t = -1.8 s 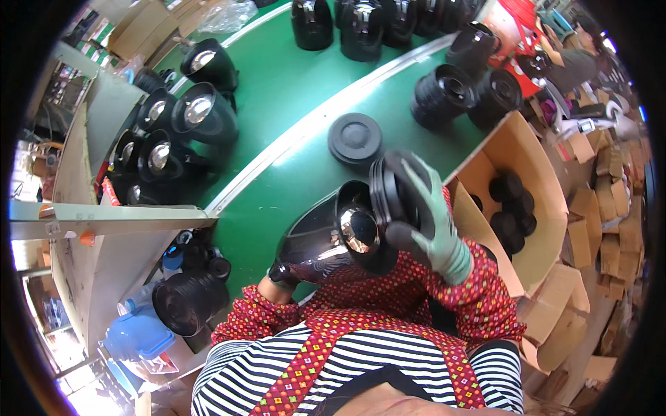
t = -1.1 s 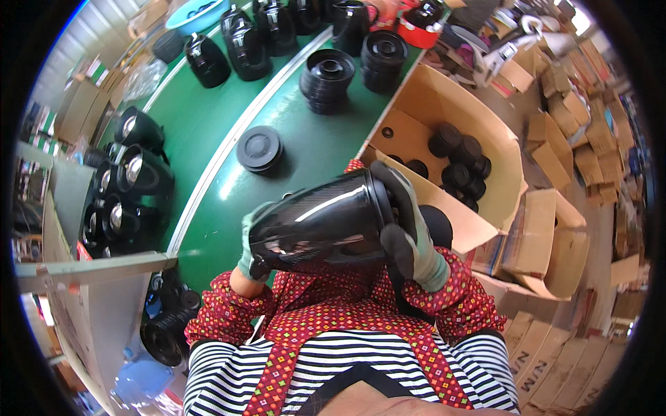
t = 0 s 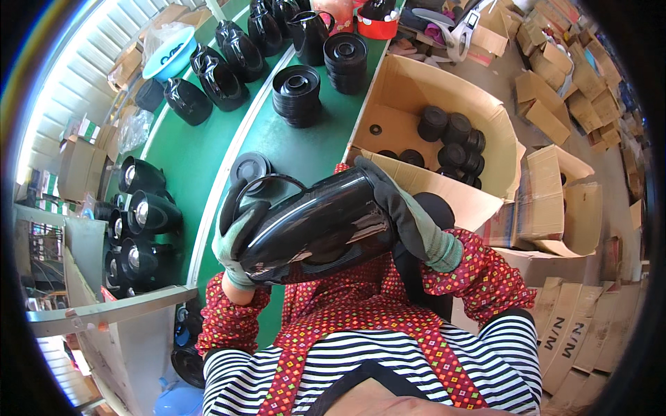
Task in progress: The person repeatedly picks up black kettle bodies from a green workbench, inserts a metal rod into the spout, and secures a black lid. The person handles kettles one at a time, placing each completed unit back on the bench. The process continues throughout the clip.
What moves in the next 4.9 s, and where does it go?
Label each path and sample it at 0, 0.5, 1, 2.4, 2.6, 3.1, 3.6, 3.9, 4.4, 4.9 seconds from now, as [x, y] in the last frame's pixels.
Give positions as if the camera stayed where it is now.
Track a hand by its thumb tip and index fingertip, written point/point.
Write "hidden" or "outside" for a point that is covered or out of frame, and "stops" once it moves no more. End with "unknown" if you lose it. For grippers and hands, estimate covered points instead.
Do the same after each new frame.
black kettle body: [315, 229] [319, 237] [311, 232] [338, 245] [334, 236] [346, 236] [334, 240] [354, 225] [384, 263] [377, 256]
round black lid: [383, 203] [378, 219] [402, 190] [407, 234] [402, 223] [409, 226] [394, 231] [418, 210] [381, 226] [376, 234]
metal T-handle wrench: hidden [308, 208] [308, 208] [308, 208] [308, 208] [308, 208] [308, 208] [308, 208] [291, 210] [368, 124]
left hand: [278, 228]/[261, 206] [304, 248]/[285, 214] [306, 245]/[308, 219] [312, 253]/[297, 217] [313, 252]/[299, 215] [319, 233]/[311, 198] [339, 248]/[343, 212] [306, 222]/[318, 210] [270, 236]/[265, 206] [331, 224]/[342, 181]
right hand: [379, 184]/[357, 167] [368, 225]/[358, 184] [399, 203]/[401, 153] [404, 188]/[364, 204] [405, 208]/[376, 187] [403, 196]/[377, 187] [389, 270]/[383, 202] [422, 190]/[402, 169] [366, 220]/[358, 214] [359, 184]/[344, 171]

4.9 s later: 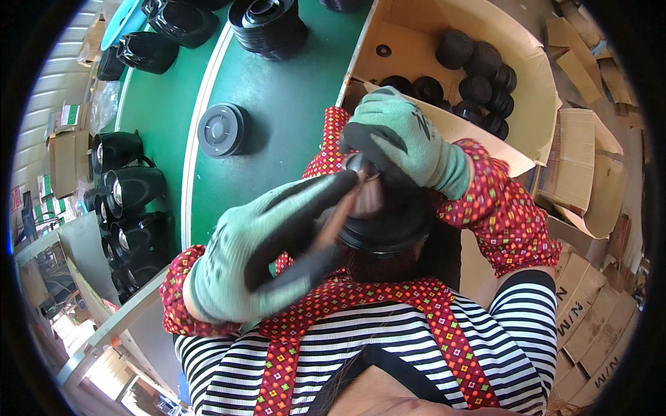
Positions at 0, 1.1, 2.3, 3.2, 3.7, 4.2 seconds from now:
black kettle body: [383, 255] [420, 247] [424, 248] [386, 255] [354, 132] [154, 70]
round black lid: [383, 224] [416, 232] hidden [382, 213] [403, 77] hidden
metal T-handle wrench: [356, 192] [403, 185] hidden [304, 135] [262, 203] [262, 203]
left hand: [315, 238]/[329, 166] [392, 256]/[404, 214] [406, 211]/[385, 133] [283, 156]/[281, 147] [300, 248]/[263, 197] [159, 81]/[166, 82]
right hand: [361, 149]/[337, 130] [401, 208]/[392, 171] [379, 211]/[370, 163] [392, 249]/[386, 185] [402, 44]/[371, 56] [291, 147]/[289, 130]

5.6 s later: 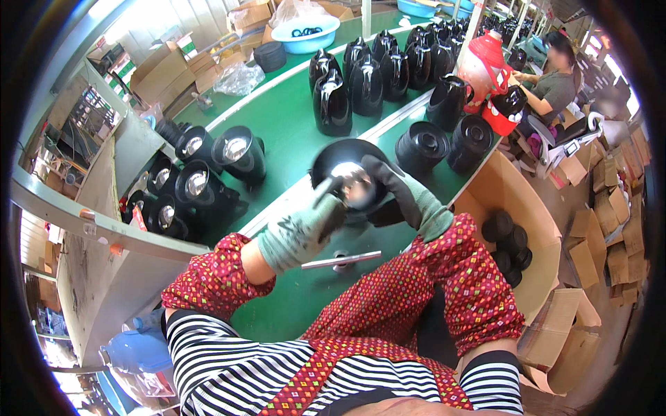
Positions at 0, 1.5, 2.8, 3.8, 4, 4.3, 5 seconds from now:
black kettle body: [352, 182] [324, 269] [369, 286] [391, 280] [391, 270] [408, 279] [410, 335]
round black lid: hidden [369, 254] [455, 313] [478, 315] [462, 308] [458, 282] [431, 304]
left hand: [328, 220]/[337, 201] [322, 288]/[338, 275] [368, 294]/[368, 260] [391, 280]/[405, 263] [392, 255]/[401, 244] [400, 297]/[420, 275] [317, 264]/[328, 240]
right hand: [371, 162]/[366, 169] [369, 275]/[376, 218] [476, 288]/[458, 259] [483, 323]/[488, 277] [478, 286]/[464, 262] [466, 281]/[458, 265] [447, 309]/[449, 303]

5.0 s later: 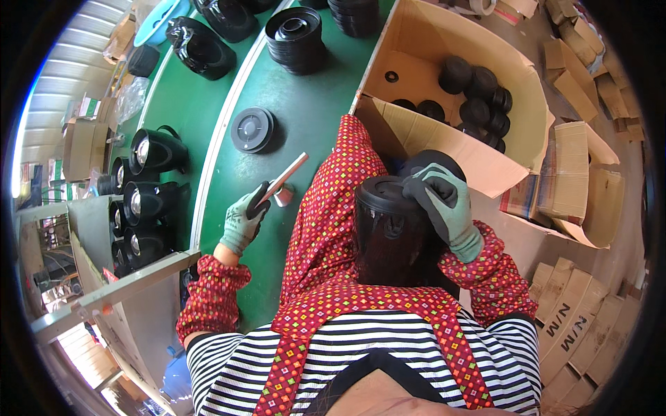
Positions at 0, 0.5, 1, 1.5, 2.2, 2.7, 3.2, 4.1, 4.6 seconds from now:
metal T-handle wrench: [282, 181] [382, 169] [391, 188] [396, 184] [393, 185] [401, 176] [302, 168] [305, 205] [305, 205]
black kettle body: [390, 237] [394, 229] [371, 204] [402, 236] [397, 215] [395, 216] [397, 223] [178, 71] [179, 61]
round black lid: [389, 194] [396, 208] [368, 196] [402, 231] [390, 214] [389, 198] [401, 188] hidden hidden
left hand: [266, 207]/[262, 179] [365, 207]/[377, 132] [470, 218]/[472, 177] [338, 201]/[372, 221] [380, 186]/[390, 140] [385, 167]/[401, 144] [287, 189]/[283, 172] [180, 87]/[180, 91] [191, 78]/[160, 83]
right hand: [410, 194]/[410, 185] [380, 146]/[369, 126] [388, 167]/[379, 167] [401, 206]/[396, 168] [383, 196]/[400, 157] [395, 186]/[423, 161] [406, 230]/[410, 184] [321, 151]/[318, 126] [322, 149]/[316, 133]

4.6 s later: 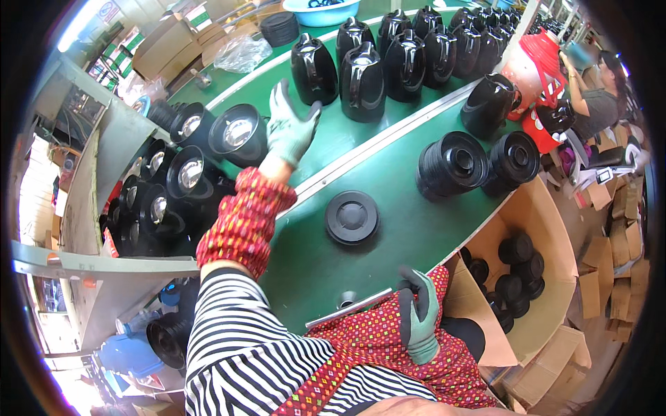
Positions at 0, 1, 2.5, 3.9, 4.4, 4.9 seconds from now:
black kettle body: [240, 136] [355, 260] [334, 308] [365, 312] [368, 331] [365, 312]
round black lid: [352, 216] [352, 216] [383, 347] [455, 372] [447, 381] [464, 398]
left hand: [319, 105]/[284, 80] [289, 316]/[282, 290] [340, 309]/[367, 302] [361, 345]/[365, 311] [375, 363]/[388, 336] [378, 362]/[388, 316]
right hand: [402, 292]/[406, 272] [363, 300]/[360, 262] [376, 376]/[402, 301] [464, 346]/[438, 324] [468, 347]/[434, 321] [480, 395]/[473, 344]

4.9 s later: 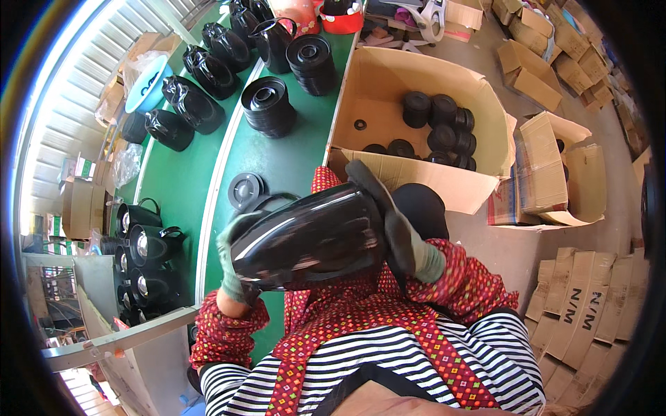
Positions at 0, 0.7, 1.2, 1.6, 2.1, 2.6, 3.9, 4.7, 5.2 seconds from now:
metal T-handle wrench: [244, 274] [244, 274] [244, 274] [284, 238] [322, 180] [354, 184] [342, 204] [349, 192] [366, 196]
black kettle body: [307, 241] [307, 257] [373, 225] [380, 263] [362, 248] [380, 255] [363, 268] [368, 255] [359, 246]
round black lid: [378, 220] [356, 243] [411, 182] [377, 225] [360, 228] [379, 238] [347, 251] [362, 237] [357, 224]
left hand: [284, 247]/[270, 214] [304, 242]/[324, 222] [339, 270]/[333, 236] [285, 259]/[268, 230] [310, 225]/[309, 184] [334, 256]/[353, 244] [330, 220]/[324, 190] [342, 231]/[342, 218] [354, 224]/[361, 209]
right hand: [388, 205]/[345, 178] [365, 292]/[339, 211] [406, 173]/[379, 156] [356, 216]/[344, 215] [336, 188]/[316, 168] [353, 188]/[354, 187] [340, 206]/[340, 196] [356, 229]/[362, 198] [367, 230]/[381, 196]

